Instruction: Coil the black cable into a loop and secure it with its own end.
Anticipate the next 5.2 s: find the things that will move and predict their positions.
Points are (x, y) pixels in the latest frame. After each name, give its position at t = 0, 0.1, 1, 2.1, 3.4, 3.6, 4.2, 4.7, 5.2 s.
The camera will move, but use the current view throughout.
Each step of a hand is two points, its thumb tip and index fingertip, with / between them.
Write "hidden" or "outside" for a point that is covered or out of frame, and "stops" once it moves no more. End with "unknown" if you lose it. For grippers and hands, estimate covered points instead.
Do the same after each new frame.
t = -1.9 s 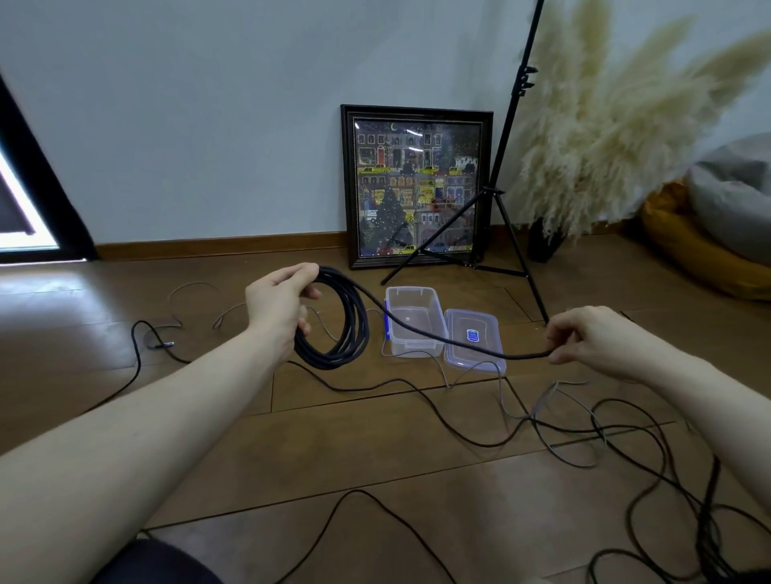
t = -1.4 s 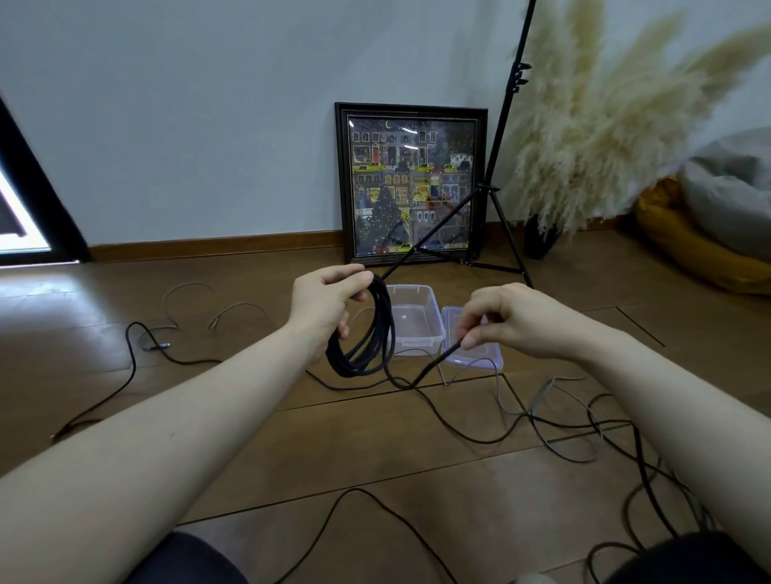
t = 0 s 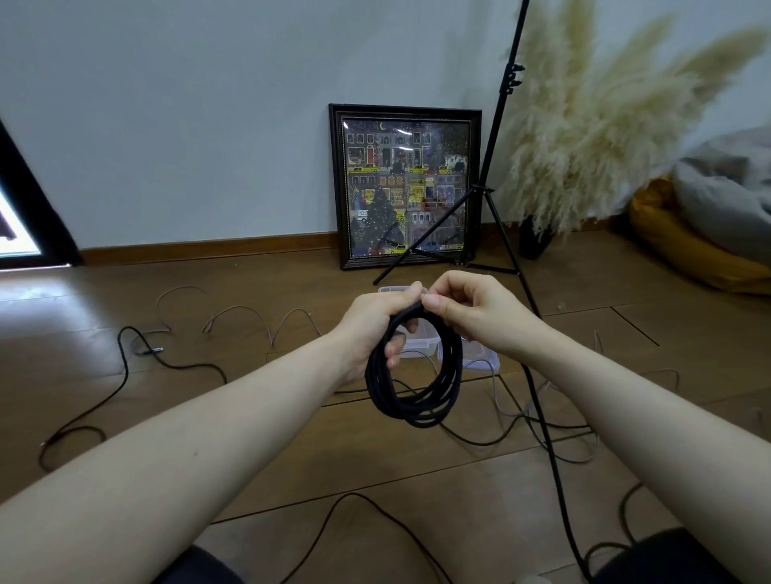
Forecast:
thick black cable: (448, 371) (443, 368) (451, 347) (453, 317) (444, 331) (447, 333) (431, 314) (327, 307) (346, 317)
left hand: (421, 284)/(428, 310) (419, 283)/(427, 304) (409, 269)/(427, 272) (382, 254)/(390, 261) (378, 254)/(384, 238) (383, 260)/(390, 240) (367, 256)/(383, 244) (251, 262)/(262, 252) (285, 265)/(293, 254)
right hand: (420, 297)/(429, 308) (421, 295)/(428, 308) (450, 285)/(427, 323) (450, 282)/(438, 295) (431, 311)/(425, 289) (436, 309)/(430, 281) (449, 313)/(449, 321) (535, 359)/(543, 352) (543, 321)/(543, 327)

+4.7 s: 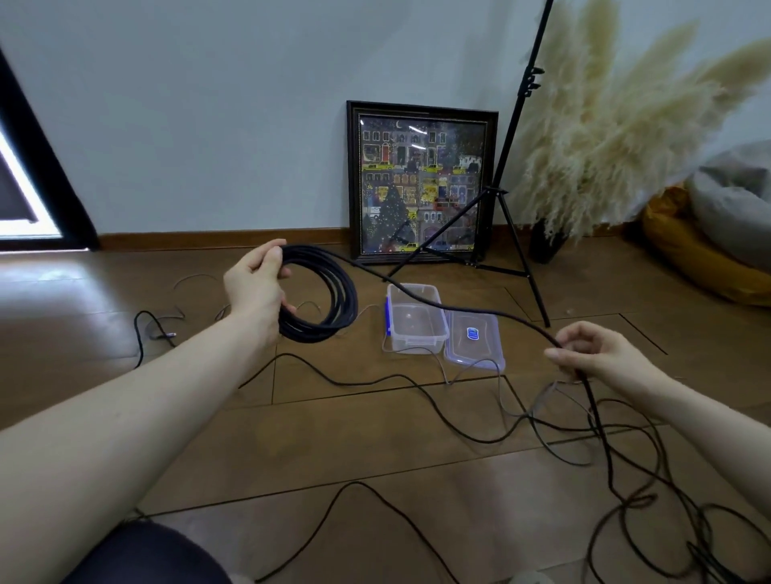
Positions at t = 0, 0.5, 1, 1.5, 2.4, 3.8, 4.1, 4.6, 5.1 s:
thick black cable: (343, 296) (361, 307) (389, 321) (459, 345) (486, 347) (493, 366) (487, 359) (484, 349) (479, 338)
left hand: (273, 250)/(283, 240) (305, 254)/(312, 244) (356, 263)/(359, 256) (431, 271)/(435, 272) (440, 268)/(455, 280) (472, 326)/(474, 291) (445, 317)/(463, 292) (443, 290)/(450, 272) (421, 275)/(423, 256)
right hand: (545, 356)/(552, 350) (553, 320)/(554, 326) (509, 299)/(511, 325) (460, 270)/(463, 304) (471, 264)/(479, 286) (475, 334)/(470, 341) (472, 334)/(465, 332) (480, 335)/(461, 296) (464, 326)/(460, 312)

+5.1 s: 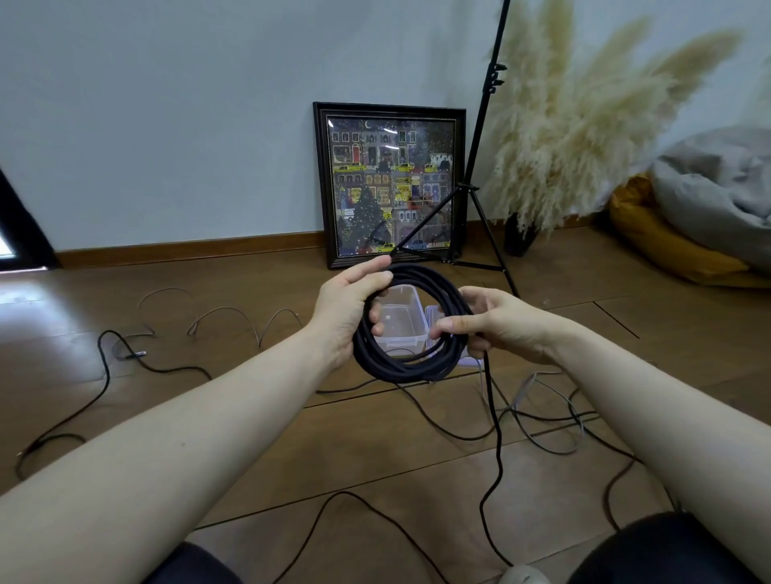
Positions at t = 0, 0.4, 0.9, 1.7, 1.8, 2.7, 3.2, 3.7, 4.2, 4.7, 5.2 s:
thick black cable: (453, 340) (461, 334) (419, 325) (362, 305) (338, 302) (330, 323) (345, 331) (393, 336) (424, 341) (452, 357) (453, 354)
left hand: (390, 279)/(392, 259) (410, 286)/(405, 251) (372, 267)/(379, 255) (300, 252)/(305, 243) (272, 251)/(276, 242) (288, 271)/(286, 260) (326, 284)/(323, 269) (379, 283)/(377, 275) (400, 273)/(401, 272) (416, 278)/(425, 280) (408, 288)/(411, 281)
right hand: (437, 329)/(433, 314) (449, 316)/(443, 310) (449, 326)/(459, 337) (468, 323)/(476, 327) (472, 337)/(480, 334) (490, 318)/(495, 321) (474, 315)/(480, 334) (435, 290)/(442, 323) (412, 294)/(418, 298) (412, 278)/(434, 280) (421, 336)/(430, 332)

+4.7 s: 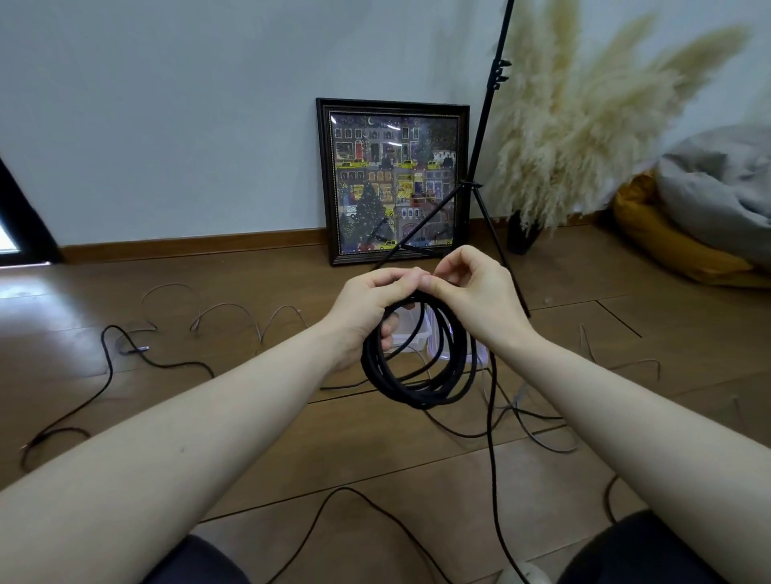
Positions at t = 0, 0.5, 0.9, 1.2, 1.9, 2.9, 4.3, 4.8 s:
thick black cable: (454, 354) (455, 350) (461, 332) (454, 342) (455, 360) (437, 496) (438, 467) (369, 424)
left hand: (419, 275)/(427, 277) (410, 284)/(413, 277) (410, 305)/(409, 266) (399, 286)/(396, 251) (384, 305)/(385, 269) (342, 441)/(345, 425) (352, 414)/(366, 408) (278, 392)/(287, 385)
right hand: (414, 274)/(437, 277) (424, 332)/(432, 328) (431, 306)/(437, 307) (431, 325)/(430, 308) (434, 338)/(422, 329) (429, 442)/(409, 419) (425, 407)/(406, 391) (445, 517)/(464, 535)

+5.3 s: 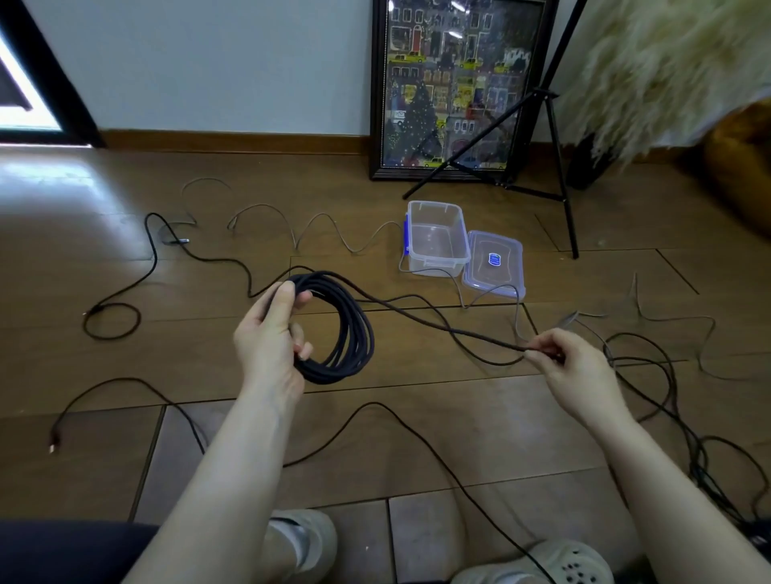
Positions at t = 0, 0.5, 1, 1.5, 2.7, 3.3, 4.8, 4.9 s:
thick black cable: (358, 332) (389, 342) (418, 351) (438, 358) (431, 362) (482, 363) (493, 309) (490, 308)
left hand: (287, 285)/(293, 285) (353, 304)/(333, 285) (376, 309)/(359, 289) (406, 314)/(385, 287) (404, 311)/(383, 286) (446, 293)/(441, 273) (438, 232)/(450, 236) (431, 233)/(442, 236)
right hand: (526, 355)/(530, 353) (532, 325)/(533, 328) (501, 339)/(502, 344) (455, 346)/(458, 354) (412, 309)/(413, 316) (431, 319)/(448, 308) (461, 235)/(485, 233) (479, 249)/(483, 240)

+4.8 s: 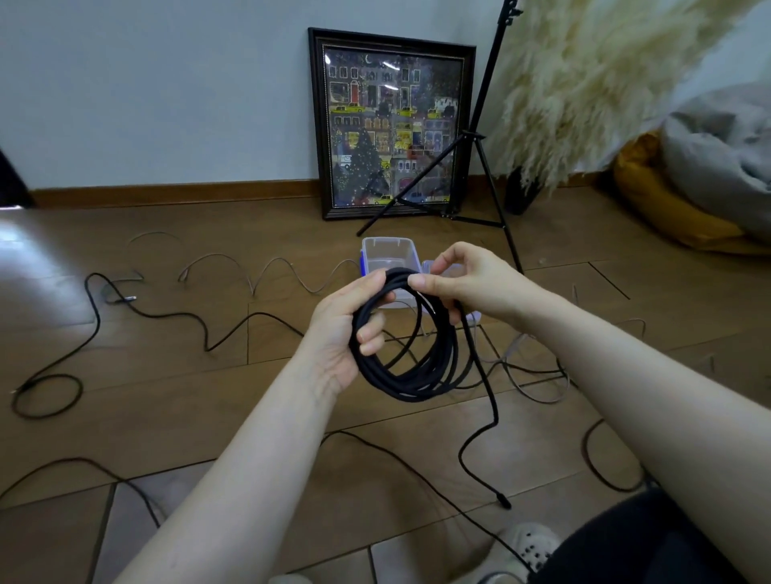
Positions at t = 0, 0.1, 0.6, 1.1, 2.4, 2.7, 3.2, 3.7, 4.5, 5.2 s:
thick black cable: (443, 342) (440, 342) (448, 382) (448, 387) (446, 393) (448, 397) (467, 419) (460, 408) (461, 423) (432, 394)
left hand: (385, 277)/(397, 278) (378, 278)/(389, 279) (384, 321)/(400, 316) (397, 335)/(399, 314) (364, 329)/(365, 320) (354, 337)/(360, 329) (376, 346)/(383, 336) (376, 344)/(369, 322) (380, 346)/(377, 328) (341, 327)/(348, 317)
right hand: (405, 277)/(428, 272) (423, 288)/(428, 279) (459, 305)/(477, 314) (446, 325)/(440, 314) (437, 312)/(411, 304) (432, 322)/(402, 314) (432, 324)/(414, 350) (431, 324)/(398, 330) (447, 324)/(419, 318) (419, 325)/(388, 320)

